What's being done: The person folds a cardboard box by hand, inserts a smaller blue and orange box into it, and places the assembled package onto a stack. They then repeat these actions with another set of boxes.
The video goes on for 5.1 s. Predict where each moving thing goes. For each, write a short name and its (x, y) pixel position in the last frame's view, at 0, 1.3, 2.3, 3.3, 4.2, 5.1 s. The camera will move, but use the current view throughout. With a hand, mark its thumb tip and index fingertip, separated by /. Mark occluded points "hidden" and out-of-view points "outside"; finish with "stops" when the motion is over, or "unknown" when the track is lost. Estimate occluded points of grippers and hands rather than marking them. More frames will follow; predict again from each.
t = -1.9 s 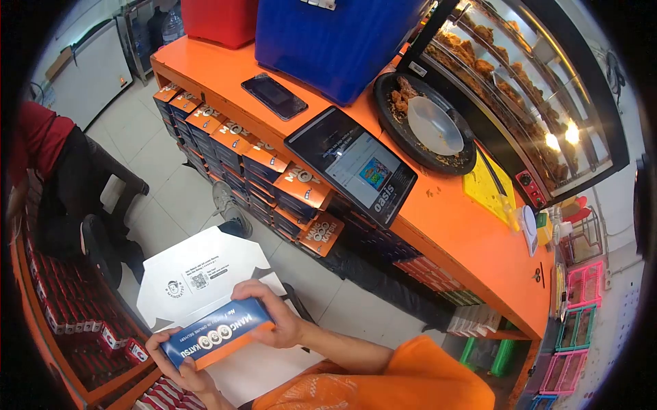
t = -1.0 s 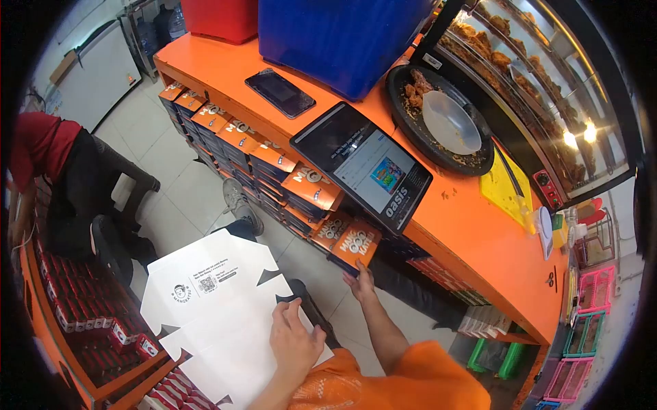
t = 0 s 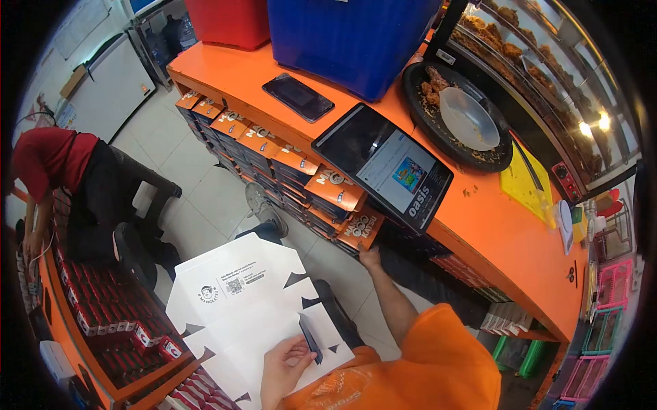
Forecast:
blue and orange cardboard food box: (251, 318) (205, 359) (238, 348) hidden (231, 337) (147, 359)
left hand: (314, 352)/(305, 335) (247, 371)/(224, 348) (248, 405)/outside unknown
right hand: (358, 241)/(366, 242) (291, 375)/(275, 364) (260, 383)/(255, 369) unknown

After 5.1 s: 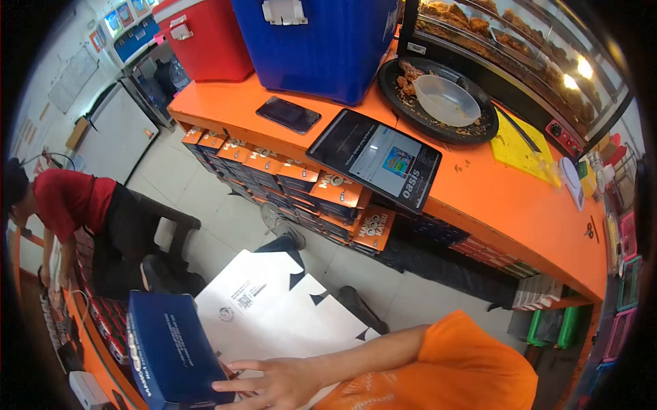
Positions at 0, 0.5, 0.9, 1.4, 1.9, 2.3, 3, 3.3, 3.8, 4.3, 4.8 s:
blue and orange cardboard food box: (174, 351) (191, 358) (223, 329) (223, 338) (246, 358) (238, 368) (252, 383) (261, 384) (270, 379) (259, 345) (267, 338)
left hand: (196, 409)/(175, 403) (202, 406)/(189, 388) (249, 358)/(238, 340) (252, 358)/(223, 336) (277, 375)/(239, 343) (246, 394)/(212, 358) (273, 390)/(253, 338) (274, 407)/(258, 340) (208, 347)/(233, 324) (261, 371)/(213, 337) (253, 359)/(225, 344)
right hand: outside outside/(232, 394) (277, 367)/(267, 349) (304, 363)/(273, 337) (318, 374)/(270, 345) (307, 329)/(293, 306) (286, 397)/(257, 365) (292, 385)/(270, 360) (275, 357)/(257, 306) (281, 342)/(270, 302) (285, 329)/(279, 306)

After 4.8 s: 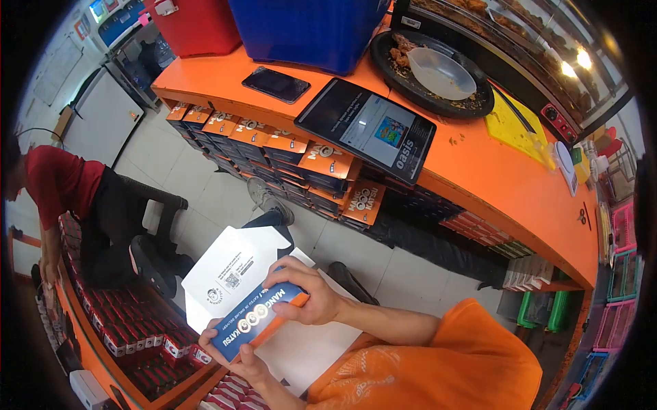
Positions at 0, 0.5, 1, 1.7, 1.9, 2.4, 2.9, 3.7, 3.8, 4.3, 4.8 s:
blue and orange cardboard food box: (257, 320) (321, 280) (368, 197) stops
blue and orange cardboard food box: (293, 343) (293, 343) (280, 296) (266, 299) (264, 302) (268, 301) (229, 351) (215, 358) (216, 352) (218, 354) (230, 325)
left hand: (244, 343)/(215, 328) (202, 342)/(188, 322) (202, 341)/(181, 333) (325, 315)/(303, 294) (341, 312)/(308, 289) (291, 334)/(291, 323) (237, 358)/(222, 344) (242, 350)/(201, 341) (246, 350)/(197, 343) (243, 352)/(196, 341) (284, 374)/(266, 360)
right hand: (276, 308)/(268, 284) (352, 283)/(346, 243) (377, 208)/(386, 209) (338, 287)/(336, 287) (327, 305)/(331, 305) (331, 293)/(339, 288) (311, 353)/(296, 340) (292, 355)/(278, 348) (290, 358)/(277, 351) (285, 358)/(272, 345) (270, 365)/(274, 332)

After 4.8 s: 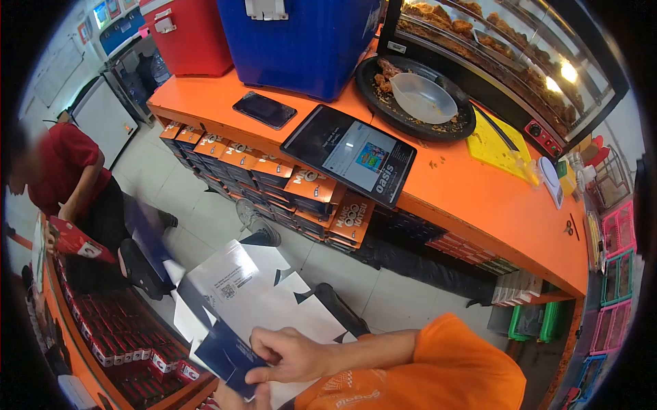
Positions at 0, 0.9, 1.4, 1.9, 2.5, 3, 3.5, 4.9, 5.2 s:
blue and orange cardboard food box: (216, 333) (224, 330) (221, 326) (237, 332) (184, 346) (165, 387) (223, 364) (238, 380) (239, 379)
left hand: (267, 385)/(250, 370) outside (252, 397)/(248, 384) (249, 388)/(246, 382) (199, 395)/(182, 372) (178, 401)/(159, 368) (228, 357)/(211, 330) (215, 398)/(196, 337) outside/(209, 335)
right hand: (253, 375)/(257, 345) (277, 341)/(232, 290) outside/(241, 391) (259, 389)/(244, 376) (258, 407)/outside outside/(212, 406) (249, 369)/(229, 352) (241, 358)/(221, 325) (267, 400)/(231, 355)

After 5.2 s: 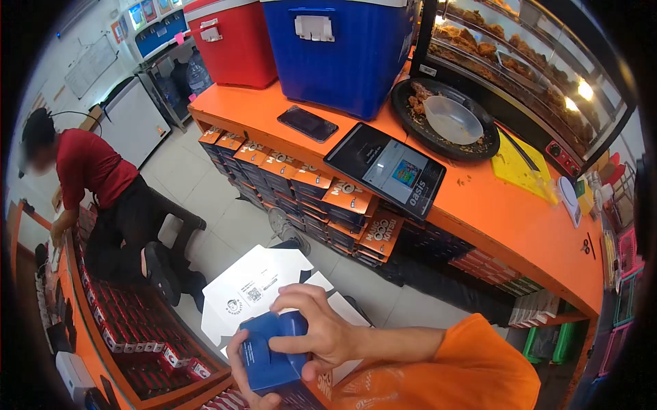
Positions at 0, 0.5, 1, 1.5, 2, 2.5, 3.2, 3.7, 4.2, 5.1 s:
blue and orange cardboard food box: (285, 357) (312, 381) (275, 361) (272, 325) (275, 324) (405, 269) (382, 231) (383, 222) stops
blue and orange cardboard food box: (262, 292) (262, 292) (262, 292) (262, 292) (262, 292) (262, 292) (267, 313) (248, 312) (241, 318) (231, 304)
left hand: (271, 392)/(250, 321) (299, 403)/(284, 333) (196, 373)/(205, 344) (240, 366)/(228, 338) (258, 343)/(223, 322) (358, 333)/(332, 304) (362, 328)/(353, 304) (350, 332)/(338, 317) (329, 347)/(322, 335) (299, 322)/(310, 323)
right hand: (304, 383)/(271, 341) (288, 363)/(306, 352) (309, 345)/(284, 316) (311, 314)/(288, 281) (303, 310)/(294, 282) (409, 284)/(416, 277) (392, 234)/(398, 236) (370, 248)/(372, 245) (340, 229)/(340, 222) (340, 306)/(329, 301)

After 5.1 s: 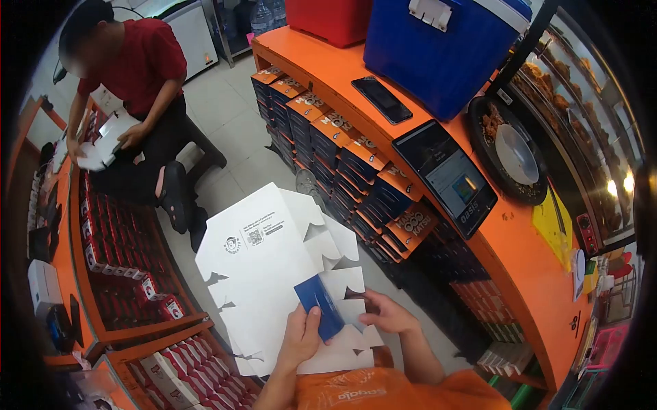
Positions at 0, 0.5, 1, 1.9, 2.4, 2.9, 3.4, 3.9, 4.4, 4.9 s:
blue and orange cardboard food box: (275, 282) (255, 325) (276, 344) (311, 314) (325, 326) (309, 306) (311, 308) (239, 306) (271, 336) (283, 299)
left hand: (316, 304)/(325, 308) (273, 342)/(256, 316) (304, 344)/(287, 321) (307, 396)/(276, 394) (303, 392)/(300, 372) (285, 364)/(286, 359) (299, 384)/(299, 379) (213, 365)/(206, 347) (251, 326)/(244, 304) (279, 287)/(268, 270)
right hand: (362, 299)/(350, 290) (380, 308)/(393, 282) (330, 354)/(334, 337) (335, 384)/(316, 352) (303, 400)/(289, 362) (317, 364)/(318, 355) (306, 390)/(318, 371) (292, 390)/(276, 386) (300, 357)/(297, 341) (326, 302)/(332, 269)

